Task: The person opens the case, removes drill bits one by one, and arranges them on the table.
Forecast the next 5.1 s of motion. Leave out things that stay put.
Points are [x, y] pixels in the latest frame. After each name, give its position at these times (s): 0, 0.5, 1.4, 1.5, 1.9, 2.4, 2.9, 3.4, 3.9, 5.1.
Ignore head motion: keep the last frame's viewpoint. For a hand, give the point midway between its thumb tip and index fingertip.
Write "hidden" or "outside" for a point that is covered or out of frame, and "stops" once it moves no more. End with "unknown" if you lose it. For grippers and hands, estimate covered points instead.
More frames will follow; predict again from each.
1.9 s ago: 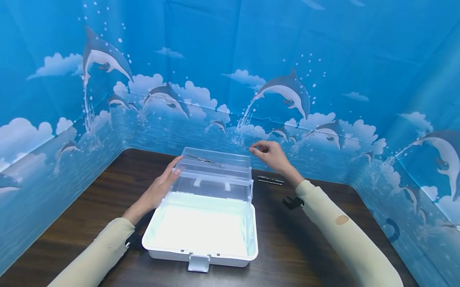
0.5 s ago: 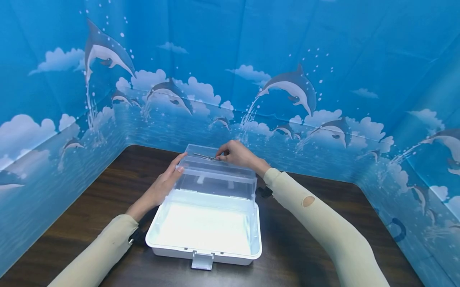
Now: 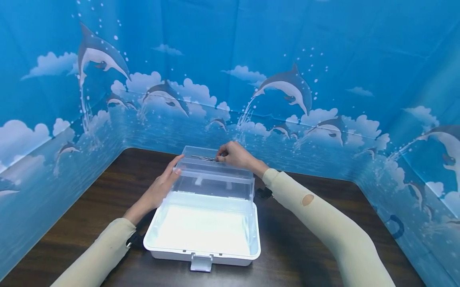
thin silver drill bit: [204, 158] [216, 156] [255, 150] [260, 152] [270, 162] [271, 177] [270, 181] stops
right hand: [210, 160] [220, 158] [261, 154] [265, 155] [275, 166] [275, 179] [275, 182] [275, 183] [277, 182] [248, 154]

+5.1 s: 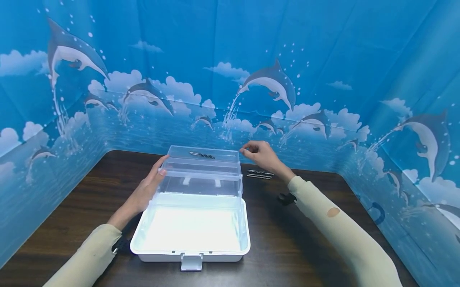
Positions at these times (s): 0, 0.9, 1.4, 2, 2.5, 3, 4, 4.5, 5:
black and silver twist drill bit: [201, 155] [201, 155] [200, 155] [201, 156] [204, 154] [227, 149] [258, 171] [257, 178] [257, 179]
right hand: [235, 151] [205, 157] [205, 158] [205, 159] [209, 155] [232, 152] [263, 173] [261, 181] [261, 183]

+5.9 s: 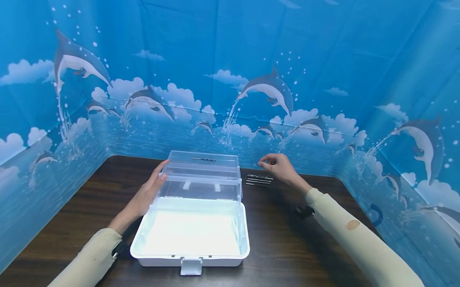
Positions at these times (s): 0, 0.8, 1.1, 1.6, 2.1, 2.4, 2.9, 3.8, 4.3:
dark twist drill bit: [204, 159] [204, 159] [203, 159] [204, 160] [211, 157] [222, 154] [254, 161] [256, 185] [256, 185]
right hand: [254, 164] [211, 161] [207, 162] [207, 162] [215, 159] [227, 157] [259, 165] [261, 190] [262, 188]

